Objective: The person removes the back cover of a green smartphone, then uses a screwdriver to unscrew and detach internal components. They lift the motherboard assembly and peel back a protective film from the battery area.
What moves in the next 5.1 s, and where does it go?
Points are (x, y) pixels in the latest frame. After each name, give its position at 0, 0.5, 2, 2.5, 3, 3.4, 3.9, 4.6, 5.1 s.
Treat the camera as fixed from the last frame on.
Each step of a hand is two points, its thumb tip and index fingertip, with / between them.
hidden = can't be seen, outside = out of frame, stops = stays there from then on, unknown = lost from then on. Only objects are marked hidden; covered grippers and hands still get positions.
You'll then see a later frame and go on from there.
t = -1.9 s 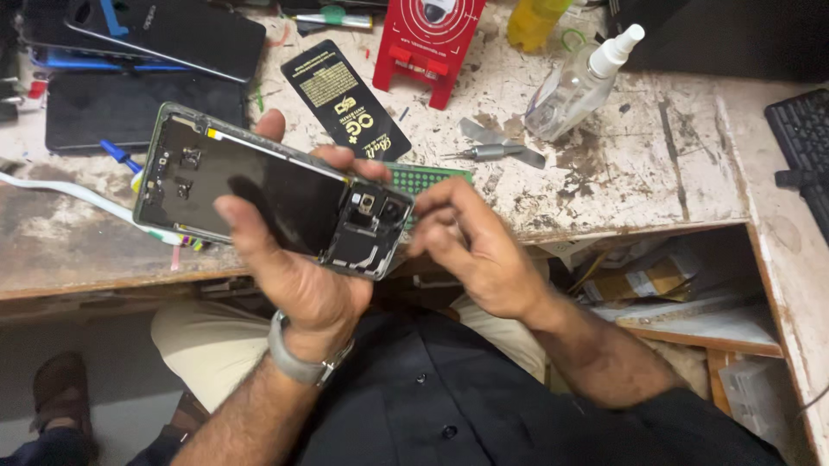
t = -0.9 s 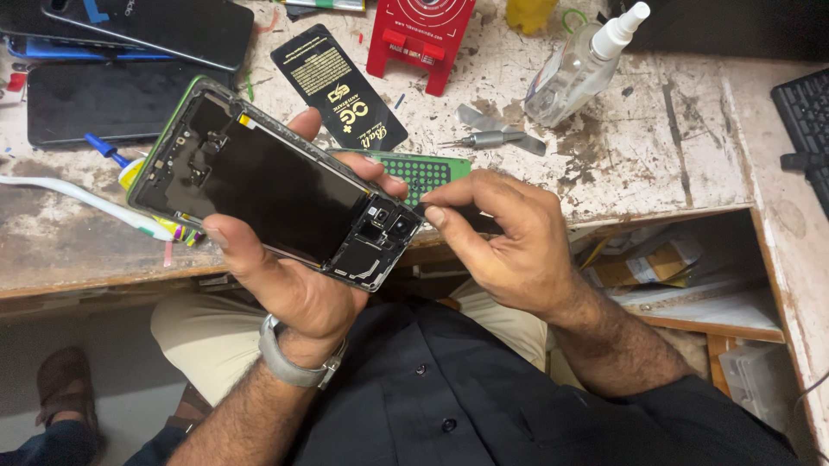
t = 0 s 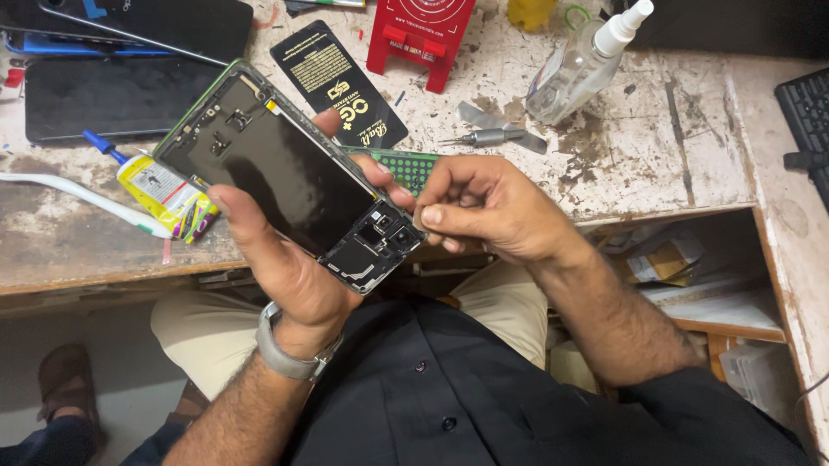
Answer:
green smartphone with open back: (290, 179) (282, 177) (281, 176) (282, 178) (290, 177) (289, 172) (294, 164) (300, 166) (282, 159)
black motherboard cover plate: (373, 247) (369, 243) (372, 234) (371, 236) (375, 237) (372, 235) (373, 233) (378, 230) (374, 257)
black protective film sheet: (282, 171) (274, 171) (273, 171) (274, 173) (283, 172) (284, 167) (289, 158) (294, 159) (276, 158)
thin flat metal pry tool: (420, 220) (415, 215) hidden (465, 216) (468, 210) (474, 206) (474, 203) (481, 217) (487, 263)
left hand: (207, 193)/(338, 129) (199, 199)/(330, 134) (204, 212)/(320, 122) (210, 214)/(322, 123) (222, 213)/(333, 126) (214, 206)/(334, 122) (211, 200)/(340, 114) (207, 205)/(337, 114) (197, 223)/(318, 108)
right hand: (429, 213)/(430, 215) (429, 219)/(431, 210) (412, 248)/(414, 196) (415, 237)/(416, 207) (417, 226)/(423, 210) (418, 225)/(419, 206) (418, 224)/(419, 206) (426, 230)/(427, 213) (428, 275)/(428, 259)

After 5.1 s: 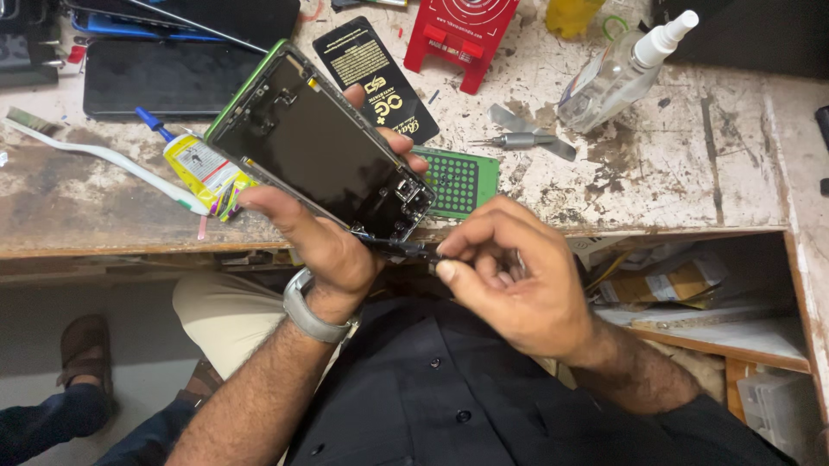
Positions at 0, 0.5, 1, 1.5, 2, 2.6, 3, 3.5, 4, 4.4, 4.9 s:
green smartphone with open back: (320, 146) (304, 157) (298, 168) (318, 166) (422, 216) (409, 208) (393, 203) (403, 211) (399, 212) (393, 209) (348, 195)
black motherboard cover plate: (399, 249) (397, 275) (408, 277) (430, 251) (550, 191) (480, 146) (483, 138) (506, 148) (505, 152) (514, 159) (509, 110)
black protective film sheet: (315, 145) (299, 157) (293, 168) (311, 167) (420, 223) (410, 218) (397, 212) (405, 219) (401, 220) (397, 219) (353, 206)
left hand: (239, 200)/(357, 100) (214, 228)/(325, 111) (196, 234)/(306, 104) (245, 189)/(313, 98) (286, 239)/(411, 220) (416, 233)/(421, 194) (407, 230)/(410, 195) (412, 238)/(414, 196) (405, 235)/(410, 196) (403, 229)/(400, 190) (362, 215)/(357, 175)
right hand: (451, 270)/(452, 254) (426, 317)/(433, 302) (416, 312)/(429, 270) (407, 261)/(412, 236) (518, 207)/(521, 180) (555, 136)/(512, 121) (500, 152)/(492, 128) (484, 154)/(478, 147) (474, 163)/(473, 146) (479, 167)/(482, 151) (488, 110)/(509, 66)

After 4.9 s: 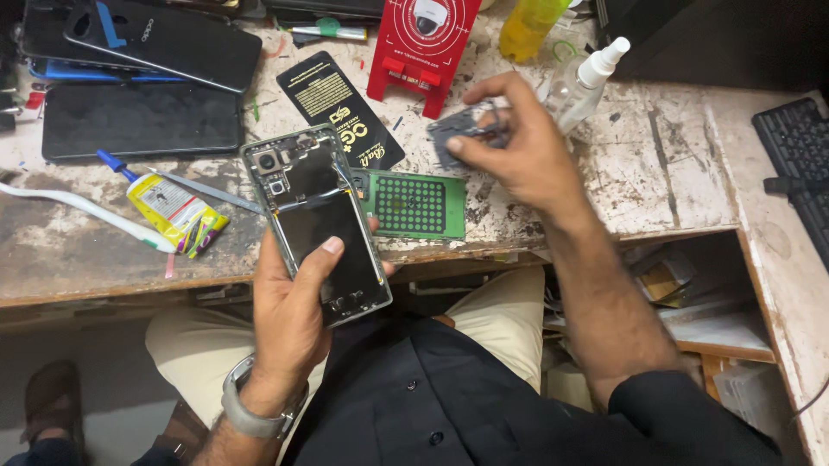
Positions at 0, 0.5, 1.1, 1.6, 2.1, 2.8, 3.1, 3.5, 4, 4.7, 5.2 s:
green smartphone with open back: (317, 224) (320, 210) (329, 210) (330, 204) (333, 202) (342, 209) (308, 194) (300, 194) stops
black motherboard cover plate: (466, 135) (397, 138) (376, 145) stops
black protective film sheet: (323, 234) (326, 220) (335, 221) (336, 217) (339, 215) (349, 221) (325, 209) (321, 209) stops
left hand: (332, 243)/(325, 203) (333, 226)/(326, 188) (342, 231)/(338, 191) (324, 209)/(334, 181) (274, 204)/(358, 188) (270, 210)/(377, 194) (273, 201)/(328, 168) (278, 205)/(322, 168) (274, 204)/(315, 167) (282, 212)/(319, 173) (292, 221)/(315, 173)
right hand: (449, 133)/(466, 92) (390, 140)/(399, 106) (405, 192)/(402, 164) (396, 261)/(382, 216) (404, 239)/(396, 206) (428, 228)/(422, 211) (422, 279)/(415, 249) (402, 287)/(395, 239) (406, 278)/(392, 237) (396, 269)/(393, 238) (396, 259)/(396, 231)

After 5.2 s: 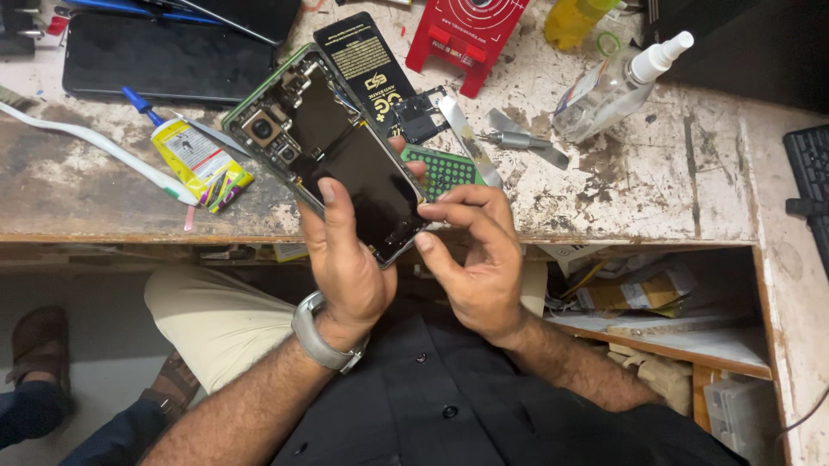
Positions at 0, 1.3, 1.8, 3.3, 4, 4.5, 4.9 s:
green smartphone with open back: (329, 157) (360, 164) (362, 152) (409, 191) (405, 193) (407, 195) (401, 201)
black protective film sheet: (351, 176) (380, 181) (384, 179) (450, 147) (427, 221) (434, 229) (418, 229)
left hand: (324, 185)/(350, 139) (370, 204)/(378, 151) (315, 183)/(396, 140) (410, 198)/(419, 163) (382, 192)/(393, 152) (380, 198)/(392, 154) (352, 192)/(405, 175)
right hand: (420, 238)/(424, 208) (426, 217)/(437, 205) (432, 220)/(430, 203) (492, 121)/(462, 116) (460, 218)/(460, 205) (458, 192)/(465, 178) (441, 201)/(459, 187)

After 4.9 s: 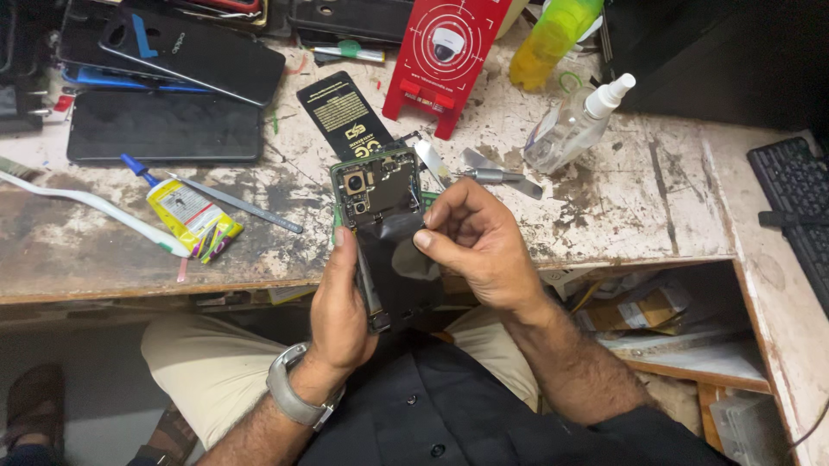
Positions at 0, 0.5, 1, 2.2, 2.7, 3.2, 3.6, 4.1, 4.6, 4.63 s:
green smartphone with open back: (385, 239) (385, 240) (390, 242) (398, 244) (402, 238) (401, 238) stops
black protective film sheet: (402, 265) (401, 265) (413, 275) (424, 271) (431, 205) (428, 203) (426, 201) (407, 189) (410, 177) (410, 176)
left hand: (337, 234)/(388, 215) (338, 235)/(391, 217) (344, 240)/(396, 223) (350, 233)/(402, 219) (358, 212)/(422, 227) (355, 213)/(419, 227) (356, 211)/(419, 225) (351, 210)/(418, 218) stops
right hand: (422, 238)/(438, 224) (421, 243)/(443, 230) (421, 233)/(429, 204) (421, 230)/(420, 196) (403, 204)/(407, 192) (403, 202)/(405, 192) (404, 201)/(409, 189) (418, 206)/(420, 185) (417, 195)/(408, 176) (417, 195)/(408, 175)

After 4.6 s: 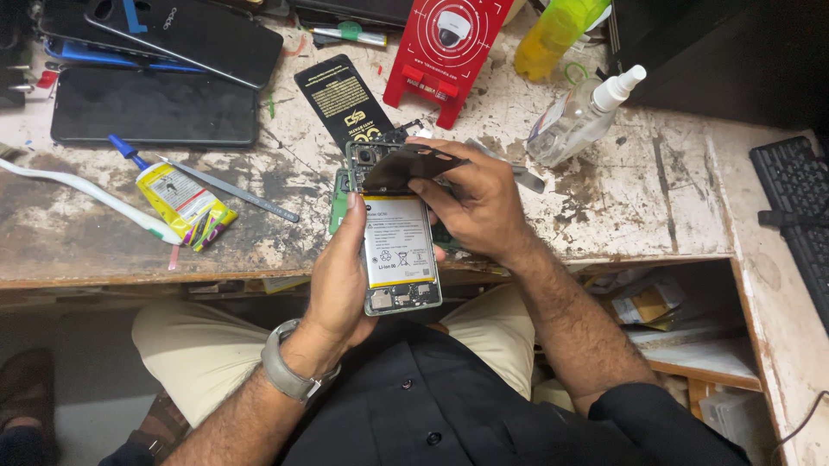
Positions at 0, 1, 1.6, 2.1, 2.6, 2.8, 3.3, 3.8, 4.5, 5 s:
green smartphone with open back: (394, 228) (391, 229) (394, 230) (394, 229) (395, 228) (396, 228) (396, 229) (399, 262) (391, 253) (392, 253)
black protective film sheet: (411, 166) (399, 159) (411, 181) (406, 169) (404, 177) (407, 175) (414, 154) (384, 171) (368, 146) (376, 143)
left hand: (347, 195)/(415, 204) (346, 195)/(412, 205) (346, 198)/(414, 213) (347, 196)/(412, 212) (346, 198)/(413, 216) (351, 197)/(413, 218) (350, 197)/(418, 214) (376, 201)/(412, 200) (351, 190)/(396, 198) (358, 194)/(389, 194)
right hand: (417, 185)/(409, 164) (412, 185)/(408, 158) (403, 193)/(404, 172) (405, 187)/(407, 171) (397, 194)/(395, 167) (391, 190)/(393, 172) (391, 183)/(392, 166) (409, 193)/(403, 183) (419, 224)/(416, 211) (420, 226)/(417, 210)

